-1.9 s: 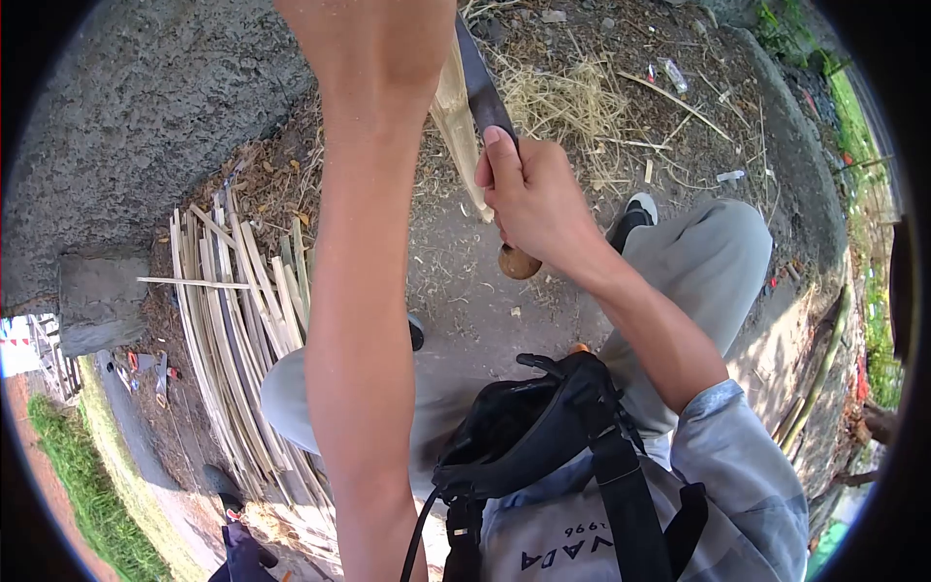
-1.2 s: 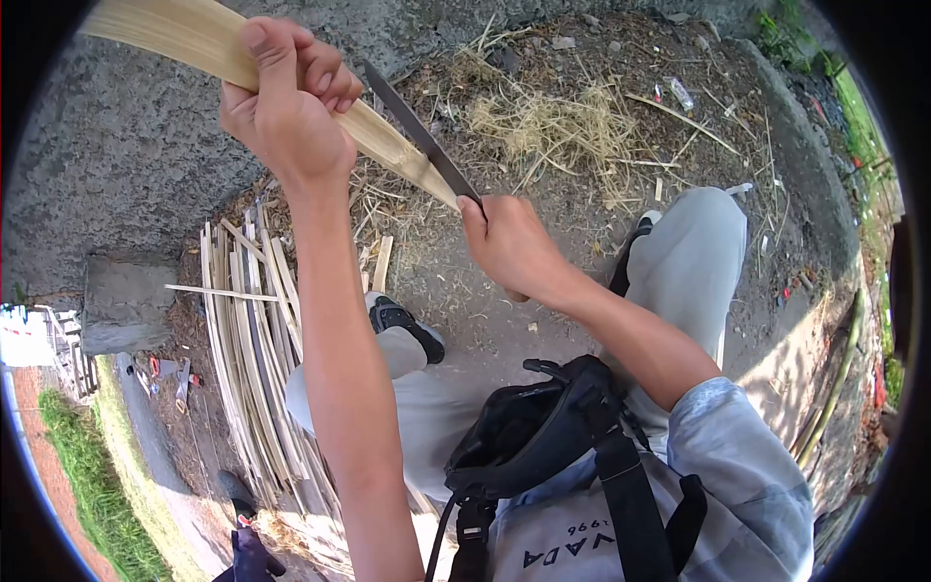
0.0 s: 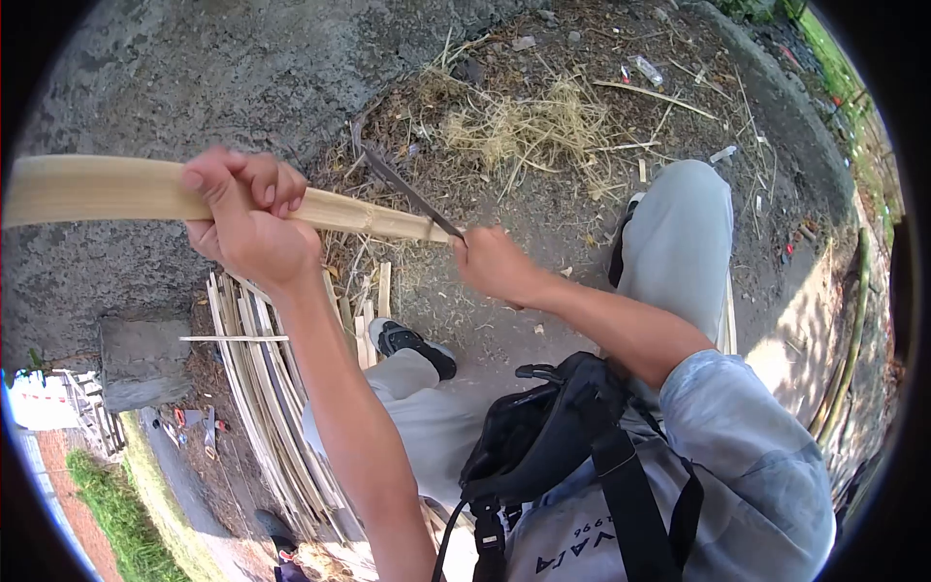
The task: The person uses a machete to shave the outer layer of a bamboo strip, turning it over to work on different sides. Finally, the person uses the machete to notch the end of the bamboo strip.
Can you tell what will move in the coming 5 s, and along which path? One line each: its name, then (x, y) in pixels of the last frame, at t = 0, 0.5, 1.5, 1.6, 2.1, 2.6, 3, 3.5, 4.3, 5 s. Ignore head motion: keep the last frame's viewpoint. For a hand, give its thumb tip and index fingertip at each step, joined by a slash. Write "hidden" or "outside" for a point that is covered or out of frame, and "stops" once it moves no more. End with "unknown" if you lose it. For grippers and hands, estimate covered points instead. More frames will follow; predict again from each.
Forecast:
long pale bamboo strip: (320, 210) (304, 258) (334, 274) (342, 273) (330, 284) (317, 278) (315, 277) (296, 282) (317, 307) (279, 298)
machete with wooden handle: (432, 214) (418, 239) (475, 249) (457, 257) (488, 266) (518, 258) (537, 263) (510, 255) (482, 285) (509, 273)
left hand: (182, 174)/(239, 167) (160, 268)/(205, 243) (164, 321)/(209, 297) (167, 324)/(210, 299) (165, 329)/(205, 308) (162, 322)/(203, 298) (161, 317)/(199, 299) (163, 306)/(193, 289) (160, 324)/(202, 337) (156, 291)/(185, 314)
right hand: (451, 245)/(469, 263) (451, 258)/(469, 272) (483, 263)/(496, 270) (475, 269)/(488, 276) (502, 280)/(511, 284) (530, 273)/(537, 276) (549, 279)/(557, 284) (521, 279)/(531, 284) (497, 312)/(507, 309) (541, 289)/(540, 278)

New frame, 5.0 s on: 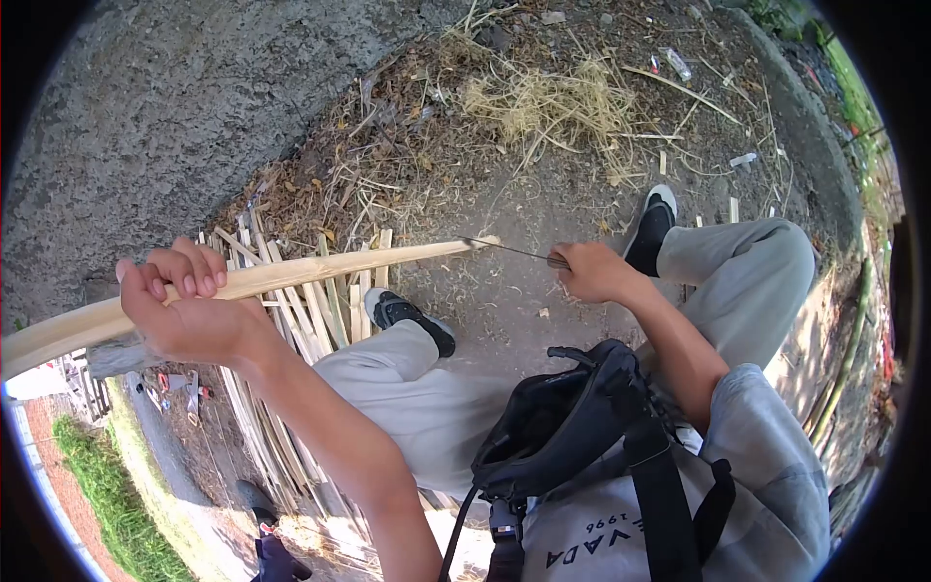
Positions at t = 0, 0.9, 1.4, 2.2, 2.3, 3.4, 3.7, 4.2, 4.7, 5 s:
long pale bamboo strip: (276, 274) (240, 253) (239, 274) (254, 282) (236, 276) (303, 294) (300, 300) (284, 237) (305, 194) (319, 196)
machete with wooden handle: (529, 255) (519, 247) (508, 251) (507, 253) (506, 250) (521, 252) (486, 265) (498, 261) stops
left hand: (123, 265)/(157, 294) (134, 224)/(153, 247) (128, 232)/(154, 257) (121, 247)/(153, 252) (131, 242)/(155, 262) (146, 316)/(172, 336) (147, 314)/(181, 347) (164, 195)/(186, 236) (169, 133)/(194, 175) (168, 138)/(197, 191)
right hand: (563, 275)/(562, 263) (528, 262)/(541, 277) (519, 266)/(532, 280) (520, 264)/(532, 279) (523, 260)/(534, 280) (527, 269)/(529, 285) (503, 284)/(513, 281) (514, 290)/(527, 285) (512, 292)/(515, 273) (514, 289)/(522, 281)

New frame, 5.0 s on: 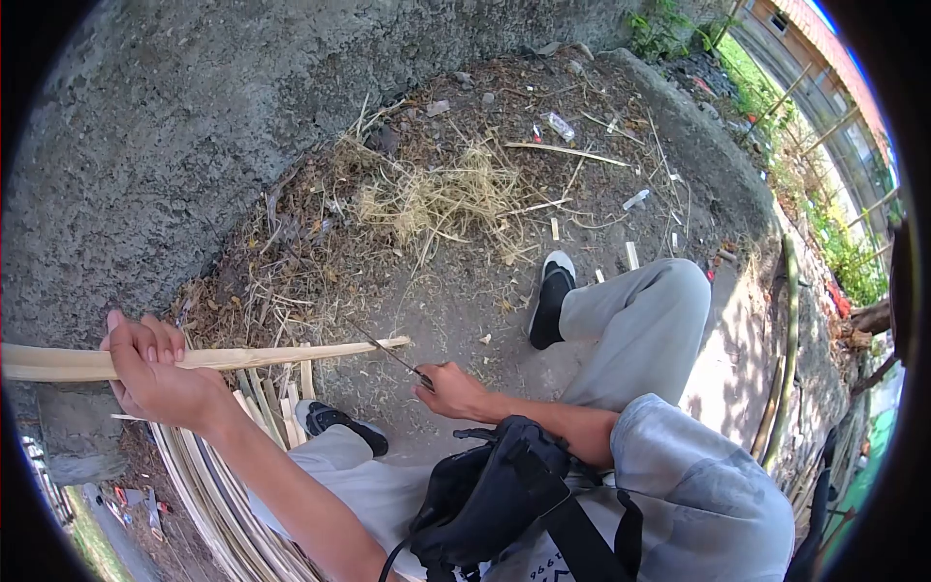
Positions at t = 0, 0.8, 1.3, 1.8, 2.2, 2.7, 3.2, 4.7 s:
long pale bamboo strip: (225, 358) (233, 398) (230, 403) (229, 404) (230, 407) (233, 405) (229, 408) (200, 418)
machete with wooden handle: (400, 361) (426, 327) (446, 301) (466, 187) (553, 164) (568, 164) (600, 169) (452, 318)
left hand: (110, 314)/(139, 360) (103, 394)/(127, 423) (105, 397)/(128, 424) (103, 398)/(129, 428) (105, 401)/(130, 429) (106, 404)/(129, 428) (107, 404)/(131, 433) (98, 414)/(119, 415)
right hand: (419, 390)/(426, 380) (508, 301)/(505, 296) (483, 317)/(480, 309) (471, 236)/(467, 231) (513, 199)/(486, 173) (525, 193)/(527, 186) (550, 185)/(552, 178) (471, 300)/(478, 285)

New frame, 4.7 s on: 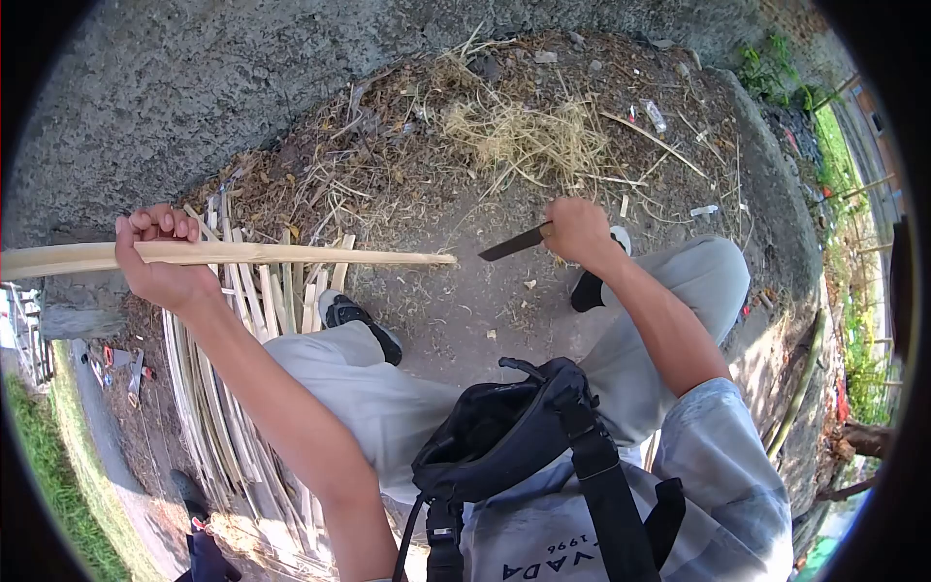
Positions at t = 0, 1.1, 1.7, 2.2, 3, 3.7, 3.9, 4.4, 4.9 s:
long pale bamboo strip: (240, 252) (345, 159) (350, 173) (346, 178) (339, 192) (349, 209) (338, 219) (310, 235) (316, 228)
machete with wooden handle: (524, 240) (448, 256) (445, 261) (460, 272) (453, 274) (406, 263) (467, 278) (455, 276) (440, 281)
left hand: (121, 221)/(146, 226) (254, 70)/(247, 124) (268, 98)/(246, 146) (265, 101)/(241, 147) (244, 126)/(224, 163) (248, 160)/(221, 192) (240, 183)/(213, 212) (194, 203)/(179, 227) (200, 191)/(182, 215)
right hand: (548, 229)/(558, 218) (462, 283)/(470, 304) (455, 277)/(464, 294) (463, 289)/(474, 299) (462, 298)/(470, 311) (440, 283)/(447, 292) (469, 299)/(476, 306) (463, 300)/(469, 309) (461, 305)/(465, 313)

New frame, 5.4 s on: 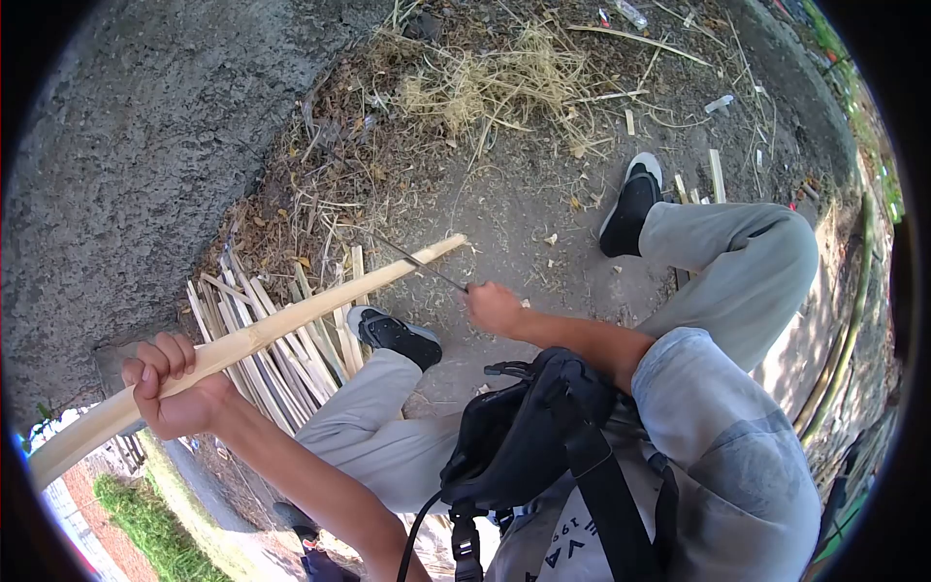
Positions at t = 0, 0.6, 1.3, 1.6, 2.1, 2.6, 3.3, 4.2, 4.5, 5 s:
long pale bamboo strip: (258, 335) (279, 351) (260, 344) (256, 349) (244, 355) (210, 356) (204, 334) (229, 340) stops
machete with wooden handle: (439, 276) (476, 255) (477, 255) (488, 257) (486, 262) (501, 263) (460, 232) (440, 277) (472, 262) (462, 253)
left hand: (149, 372)/(152, 391) (189, 433)/(173, 428) (156, 382)/(167, 398) (154, 380)/(163, 401) (156, 383)/(161, 402) (145, 368)/(151, 381) (137, 331)/(140, 350) (148, 359)/(147, 370) stops
right hand: (477, 299)/(482, 300) (486, 277)/(496, 281) (495, 283)/(498, 284) (513, 281)/(517, 283) (507, 286)/(517, 286) (518, 285)/(532, 289) (490, 263)/(500, 270) (465, 293)/(481, 297) (492, 281)/(506, 287) (486, 276)/(501, 284)

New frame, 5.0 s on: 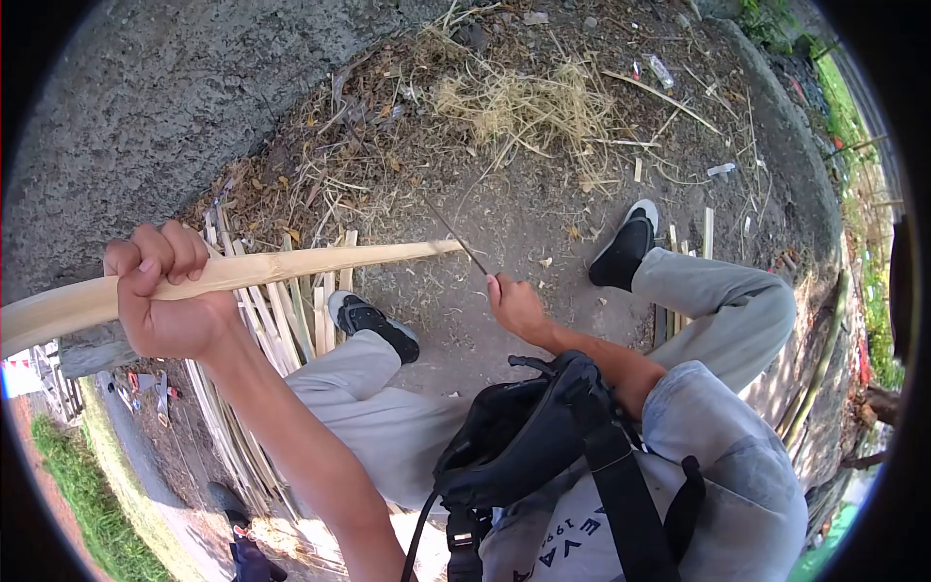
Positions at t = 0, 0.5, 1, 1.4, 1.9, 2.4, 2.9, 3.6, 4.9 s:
machete with wooden handle: (471, 255) (468, 273) (462, 262) (464, 275) (482, 270) (480, 267) (475, 264) (481, 268) (466, 271)
left hand: (148, 263)/(140, 284) (146, 269)/(140, 293) (147, 266)/(140, 289) (142, 285)/(139, 306) (142, 290)/(138, 307) (142, 278)/(138, 298) stops
right hand: (491, 280)/(500, 292) (485, 295)/(496, 304) (484, 284)/(496, 295) (474, 297)/(489, 304) (487, 289)/(499, 299) (503, 293)/(512, 306) (499, 287)/(509, 300) (499, 289)/(507, 298) (477, 286)/(488, 293)

